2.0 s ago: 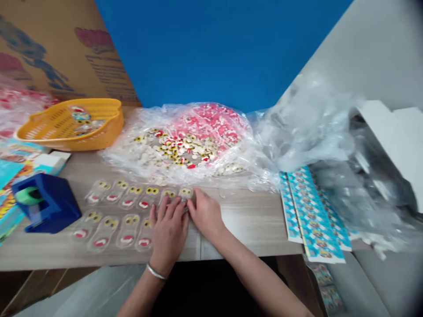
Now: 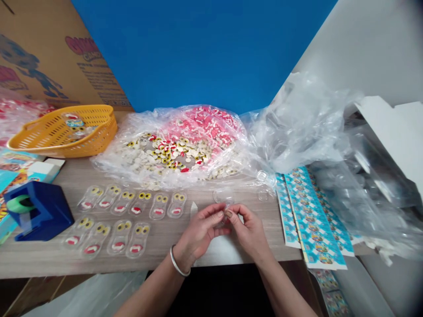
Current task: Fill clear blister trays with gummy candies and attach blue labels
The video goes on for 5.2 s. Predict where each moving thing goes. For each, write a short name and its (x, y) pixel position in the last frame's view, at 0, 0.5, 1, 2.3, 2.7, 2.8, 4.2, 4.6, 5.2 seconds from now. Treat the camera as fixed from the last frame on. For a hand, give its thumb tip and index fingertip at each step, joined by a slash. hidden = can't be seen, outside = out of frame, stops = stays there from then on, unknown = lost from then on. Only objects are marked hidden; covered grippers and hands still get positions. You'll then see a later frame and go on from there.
clear blister tray: (223, 212) (206, 201) (176, 173) (184, 175) (186, 176) (188, 179) (200, 221) (196, 223) (169, 188)
yellow gummy eyes: hidden hidden hidden (183, 168) (186, 170) (187, 172) (200, 214) (197, 216) (168, 181)
left hand: (224, 212)/(225, 207) (199, 193)/(206, 187) (172, 165)/(168, 161) (184, 168)/(185, 165) (186, 168)/(186, 165) (187, 171)/(188, 167) (195, 217)/(198, 209) (197, 221)/(195, 211) (161, 185)/(164, 180)
right hand: (228, 212)/(227, 216) (245, 202)/(246, 208) (199, 161)/(194, 165) (192, 172)/(185, 163) (215, 169)/(210, 166) (231, 182)/(228, 179) (205, 225)/(208, 224) (201, 231)/(204, 225) (196, 172)/(193, 174)

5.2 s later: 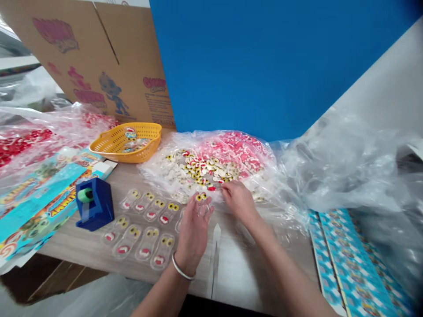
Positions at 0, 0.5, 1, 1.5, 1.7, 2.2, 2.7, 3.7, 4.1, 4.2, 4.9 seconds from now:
clear blister tray: (202, 204) (207, 204) (220, 232) (220, 245) (216, 244) (217, 249) (209, 265) (180, 246) (179, 252) stops
yellow gummy eyes: (202, 197) (208, 196) (221, 222) (220, 236) (216, 235) (219, 240) (212, 254) (185, 239) stops
red and white gummy mouth: (212, 188) (213, 199) (220, 243) (223, 255) (218, 254) (217, 260) (207, 278) (186, 264) (178, 259) stops
clear blister lid: hidden hidden hidden (243, 231) (241, 227) (239, 249) (210, 266) (181, 246) (179, 252) stops
clear blister tray: hidden hidden hidden hidden hidden hidden hidden hidden (247, 234) (242, 226) (215, 188)
left hand: (196, 201)/(198, 196) (200, 197)/(204, 195) (227, 238)/(224, 225) (226, 247)/(221, 236) (221, 244)/(216, 236) (213, 239)/(221, 238) (215, 270)/(214, 251) (204, 271)/(207, 258) (250, 231)/(247, 223) (243, 220)/(240, 212) (216, 183)/(207, 179)
right hand: (225, 192)/(222, 194) (217, 200)/(215, 203) (242, 243)/(239, 236) (246, 241)/(249, 237) (239, 234)/(242, 219) (246, 241)/(240, 232) (217, 255)/(211, 247) (280, 243)/(281, 240) (250, 252)/(244, 248) (245, 244)/(239, 238) (225, 176)/(223, 177)

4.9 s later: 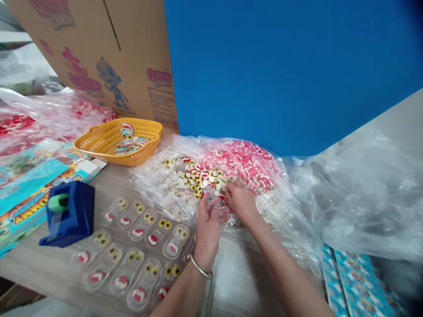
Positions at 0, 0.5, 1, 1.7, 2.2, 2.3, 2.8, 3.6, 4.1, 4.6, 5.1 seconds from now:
clear blister tray: (217, 207) (219, 208) (205, 216) (210, 224) (234, 257) (237, 258) (217, 240) (222, 254) (216, 251) (220, 254) (230, 269)
yellow gummy eyes: hidden (219, 202) (203, 205) (208, 213) (234, 244) (237, 244) (217, 228) (223, 242) (217, 238) (221, 241) (231, 254)
red and white gummy mouth: hidden hidden hidden hidden hidden hidden hidden hidden hidden (215, 201) (232, 273)
left hand: (220, 202)/(208, 193) (223, 209)/(218, 195) (204, 204)/(204, 201) (215, 212)/(212, 207) (239, 245)/(238, 236) (241, 246)/(240, 238) (222, 229)/(217, 220) (225, 243)/(221, 232) (218, 239)/(215, 228) (222, 243)/(218, 231) (228, 251)/(232, 244)
right hand: (229, 191)/(227, 192) (222, 203)/(219, 205) (223, 199)/(221, 201) (225, 198)/(222, 200) (243, 245)/(241, 248) (246, 245)/(243, 249) (228, 195)/(225, 196) (230, 204)/(225, 204) (226, 198)/(222, 200) (219, 201)/(217, 204) (239, 268)/(236, 268)

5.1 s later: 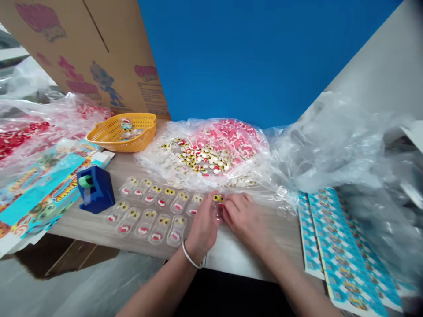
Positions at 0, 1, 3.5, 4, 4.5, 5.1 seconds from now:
clear blister tray: (218, 207) (243, 229) hidden hidden hidden (250, 233)
yellow gummy eyes: (218, 198) (245, 220) hidden hidden hidden (251, 225)
red and white gummy mouth: (220, 210) (243, 235) hidden hidden hidden (250, 240)
translucent white plastic bag: (330, 143) (330, 143) (294, 147) (294, 146) (311, 142) (317, 140)
left hand: (215, 195)/(219, 192) (247, 224)/(243, 213) unknown
right hand: (225, 205)/(223, 207) (304, 222)/(298, 213) (306, 136)/(311, 136) (291, 131)/(295, 130) (347, 161)/(343, 157) (282, 221)/(278, 219)

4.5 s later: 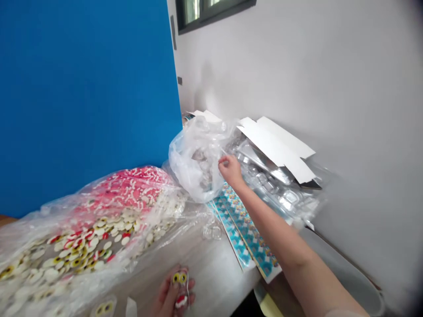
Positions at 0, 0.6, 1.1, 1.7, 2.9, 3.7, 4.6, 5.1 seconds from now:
clear blister tray: hidden (180, 298) (177, 304) outside outside stops
yellow gummy eyes: hidden (178, 284) (174, 291) outside outside stops
red and white gummy mouth: hidden (181, 309) (179, 314) outside outside stops
clear blister lid: hidden (198, 264) (181, 300) outside outside stops
clear blister tray: hidden hidden hidden hidden hidden hidden (145, 293) (81, 305)
right hand: (221, 165)/(218, 163) (204, 251)/(201, 251) (187, 292)/(178, 289) outside/(162, 308) (210, 273)/(217, 258) (225, 226)/(223, 222) outside (116, 243)/(116, 245)

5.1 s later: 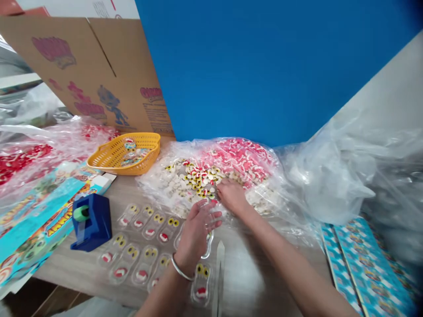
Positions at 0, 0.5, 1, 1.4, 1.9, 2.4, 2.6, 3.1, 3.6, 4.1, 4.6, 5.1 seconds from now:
clear blister tray: (209, 220) (207, 219) (211, 221) (213, 220) (201, 219) (211, 223) (228, 238) (262, 279) (268, 288) (275, 291) (282, 298) (274, 293)
yellow gummy eyes: hidden hidden (211, 211) (211, 211) (200, 210) (210, 213) (229, 229) (265, 266) (271, 275) (274, 277) (281, 284) (274, 280)
red and white gummy mouth: hidden hidden hidden hidden (224, 192) (219, 215) (227, 244) (259, 286) (266, 297) (275, 302) stops
clear blister lid: (315, 291) (315, 291) (315, 291) (315, 291) (315, 291) (315, 291) (315, 291) (315, 291) (316, 283) (314, 278) (303, 284) (276, 292)
left hand: (212, 205)/(207, 202) (210, 204)/(207, 201) (216, 213)/(219, 207) (214, 211)/(216, 205) (203, 210)/(201, 204) (209, 213)/(212, 204) (226, 228)/(228, 218) (266, 267)/(264, 253) (273, 273)/(269, 262) (290, 286)/(276, 264) (303, 302)/(282, 264) (268, 267)/(269, 257)
right hand: (221, 191)/(219, 192) (216, 190)/(214, 193) (216, 208)/(214, 213) (219, 211)/(217, 214) (232, 188)/(229, 191) (222, 214)/(220, 215) (234, 261)/(227, 253) outside/(274, 296) (324, 308)/(317, 309) (321, 297)/(316, 300) (309, 311)/outside outside

